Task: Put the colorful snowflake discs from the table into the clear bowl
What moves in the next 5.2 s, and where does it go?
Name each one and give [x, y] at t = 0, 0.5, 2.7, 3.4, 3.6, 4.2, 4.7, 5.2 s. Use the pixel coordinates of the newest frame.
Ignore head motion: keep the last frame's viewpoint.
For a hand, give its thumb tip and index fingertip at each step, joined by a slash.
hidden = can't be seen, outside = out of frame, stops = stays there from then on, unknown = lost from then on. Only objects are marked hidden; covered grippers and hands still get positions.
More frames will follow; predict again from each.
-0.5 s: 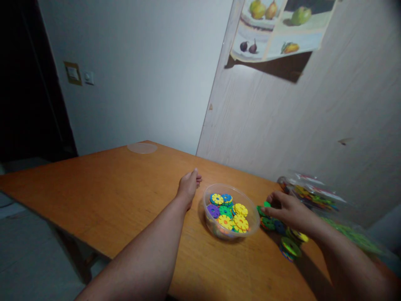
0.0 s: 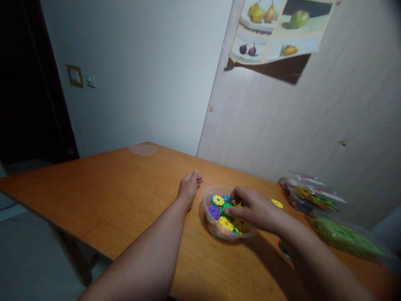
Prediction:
clear round plastic bowl: [229, 214] [229, 214] [239, 215] [251, 195] [256, 199] stops
yellow snowflake disc: [277, 203] [277, 203] [277, 203] [277, 203] [277, 203] [277, 203] [278, 202] [262, 180]
left hand: [198, 171]/[201, 179] [198, 170]/[201, 179] [284, 247]/[277, 229] [260, 210]/[263, 207] [272, 202]/[270, 197] [274, 208]/[276, 198] [272, 207]/[272, 200] [257, 187]/[256, 180]
right hand: [230, 210]/[234, 204] [282, 215]/[285, 221] [301, 221]/[294, 228] [300, 218]/[295, 227] [300, 217]/[297, 227] [298, 215]/[290, 221] [298, 216]/[292, 224] [296, 217]/[291, 224]

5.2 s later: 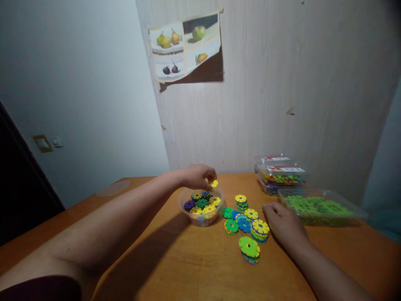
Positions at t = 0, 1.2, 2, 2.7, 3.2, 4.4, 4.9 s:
yellow snowflake disc: [241, 198] [243, 199] [196, 197] [190, 204] stops
orange snowflake disc: hidden hidden [242, 199] [242, 199] [242, 199] [215, 181] [206, 194]
left hand: [211, 192]/[214, 184] [241, 208]/[245, 197] [192, 205]/[196, 195] [200, 209]/[204, 201] [222, 195]/[224, 190] [214, 190]/[214, 183] [208, 194]/[210, 184]

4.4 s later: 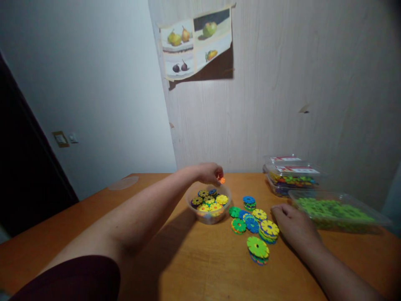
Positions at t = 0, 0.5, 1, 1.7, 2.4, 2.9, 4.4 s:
orange snowflake disc: [222, 180] [213, 191] stops
blue snowflake disc: [249, 200] [249, 200] [249, 200] [249, 198] [221, 198] stops
left hand: [221, 188]/[220, 181] [215, 192]/[217, 183] [246, 196]/[247, 190] [244, 201]/[246, 191] [242, 207]/[248, 194] [244, 205]/[248, 195] [234, 210]/[233, 202]

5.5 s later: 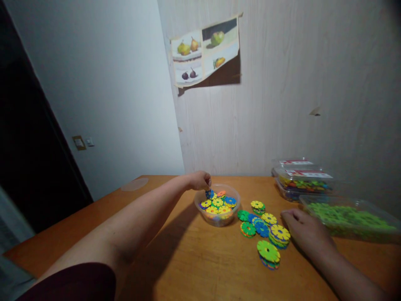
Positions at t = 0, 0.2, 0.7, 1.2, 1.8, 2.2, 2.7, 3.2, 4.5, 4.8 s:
yellow snowflake disc: [257, 204] [257, 204] [257, 204] [257, 204] [260, 205] [238, 188] hidden hidden hidden hidden
left hand: [208, 191]/[209, 189] [208, 189]/[211, 187] [215, 200]/[216, 195] [232, 186]/[234, 186] [255, 215]/[258, 204] [234, 197]/[237, 188] [209, 199]/[211, 190] [253, 213]/[259, 199] [218, 201]/[213, 199] [236, 198]/[236, 196]

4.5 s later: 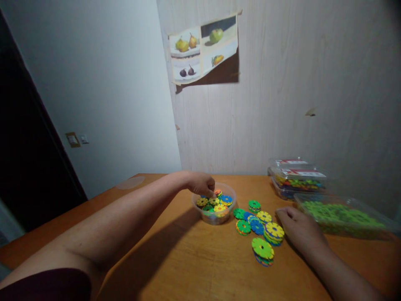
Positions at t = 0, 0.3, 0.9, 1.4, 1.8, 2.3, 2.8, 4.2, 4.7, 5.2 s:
green snowflake disc: [254, 204] [254, 204] [257, 205] [236, 187] [219, 207] stops
yellow snowflake disc: hidden hidden hidden hidden hidden hidden hidden [259, 206] [258, 207] [239, 187]
left hand: [214, 199]/[209, 198] [232, 196]/[232, 194] [251, 214]/[253, 207] [232, 196]/[234, 186] [225, 202]/[221, 197] [250, 210]/[258, 198] [252, 210]/[251, 205] [257, 217]/[255, 208] [255, 214]/[253, 209] [237, 194]/[237, 187]

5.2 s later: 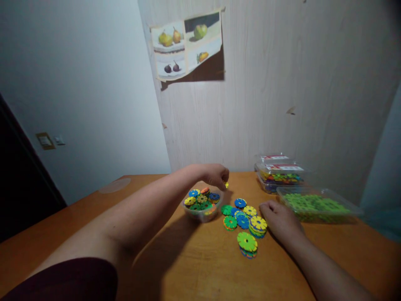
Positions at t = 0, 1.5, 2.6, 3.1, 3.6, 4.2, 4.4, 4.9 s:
yellow snowflake disc: [226, 185] hidden [214, 197] stops
blue snowflake disc: [240, 202] [245, 201] [204, 190] hidden hidden [204, 190] [204, 190] hidden
yellow snowflake disc: hidden hidden [241, 202] [241, 202] [245, 203] [205, 181] [194, 192] hidden
left hand: [224, 192]/[225, 185] [240, 210]/[242, 200] [203, 193]/[206, 182] [234, 191]/[239, 186] [243, 210]/[243, 206] [202, 189]/[206, 182] [194, 193]/[198, 184] [237, 201]/[241, 192]

